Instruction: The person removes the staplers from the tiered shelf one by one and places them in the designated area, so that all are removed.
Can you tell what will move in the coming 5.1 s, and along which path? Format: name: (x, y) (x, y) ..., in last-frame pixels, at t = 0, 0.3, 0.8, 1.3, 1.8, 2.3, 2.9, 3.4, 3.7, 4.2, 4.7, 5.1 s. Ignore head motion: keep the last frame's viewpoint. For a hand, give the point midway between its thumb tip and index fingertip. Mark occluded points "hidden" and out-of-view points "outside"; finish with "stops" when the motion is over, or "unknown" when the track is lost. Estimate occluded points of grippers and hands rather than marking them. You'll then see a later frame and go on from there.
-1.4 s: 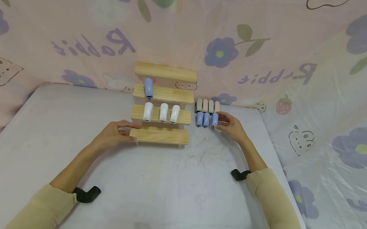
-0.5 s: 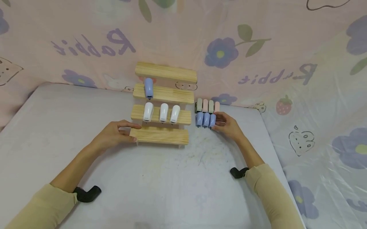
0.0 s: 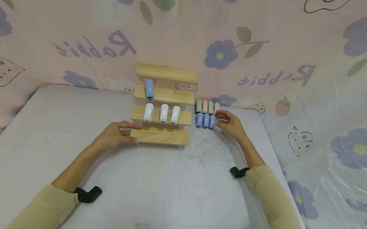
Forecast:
blue mini stapler: (149, 89) (149, 89) (149, 89) (149, 89) (149, 89) (149, 89) (149, 89) (149, 89) (149, 89) (149, 89) (156, 89) (164, 90)
right hand: (218, 118) (220, 115) (216, 109) (207, 100) (195, 97) (179, 94) (164, 90) (155, 88) (151, 88) (150, 88) (157, 88) (166, 89)

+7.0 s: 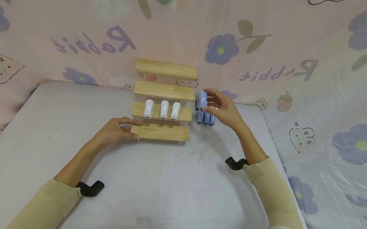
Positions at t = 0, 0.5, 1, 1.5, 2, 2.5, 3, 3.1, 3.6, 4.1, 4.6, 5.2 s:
blue mini stapler: (202, 101) (210, 105) (215, 110) (218, 113) (220, 114) (219, 117) stops
right hand: (206, 99) (213, 105) (218, 110) (221, 113) (224, 115) (222, 117) (221, 118) (222, 119) (226, 115) (223, 111) (217, 111) (202, 114)

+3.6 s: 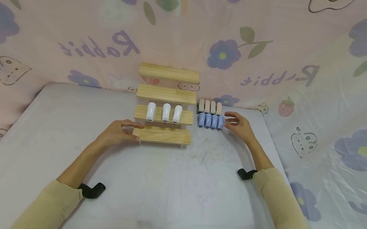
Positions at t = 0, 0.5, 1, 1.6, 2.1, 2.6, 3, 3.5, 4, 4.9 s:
white mini stapler: (177, 114) (177, 114) (177, 114) (177, 114) (177, 114) (177, 114) (177, 114) (177, 114) (179, 117) (193, 119)
right hand: (227, 119) (225, 115) (219, 115) (204, 118) (193, 119) (185, 116) (180, 115) (177, 114) (181, 117) (195, 119)

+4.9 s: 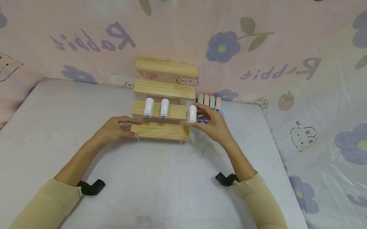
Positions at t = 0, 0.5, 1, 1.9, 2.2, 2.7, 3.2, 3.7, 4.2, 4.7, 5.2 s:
white mini stapler: (192, 114) (198, 119) (203, 122) (205, 128) (203, 128) (203, 129) (204, 130) (207, 132) stops
right hand: (194, 114) (200, 119) (205, 122) (207, 127) (205, 129) (206, 129) (206, 129) (211, 125) (207, 120) (198, 117) (188, 112)

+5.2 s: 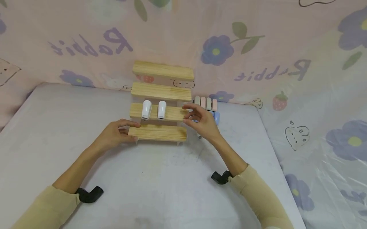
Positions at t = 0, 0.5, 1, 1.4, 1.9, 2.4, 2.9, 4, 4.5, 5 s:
white mini stapler: (162, 110) (162, 110) (162, 110) (161, 110) (162, 111) (169, 111) (177, 113) (201, 118) (208, 123) (211, 125)
right hand: (185, 114) (174, 111) (166, 110) (163, 110) (163, 110) (170, 110) (179, 112) (204, 118) (211, 123) (214, 125)

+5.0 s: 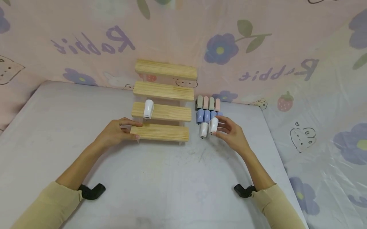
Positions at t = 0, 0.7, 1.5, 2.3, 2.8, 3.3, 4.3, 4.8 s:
right hand: (217, 126) (214, 129) (213, 131) (217, 125) (212, 122) (202, 115) (176, 110) (164, 109)

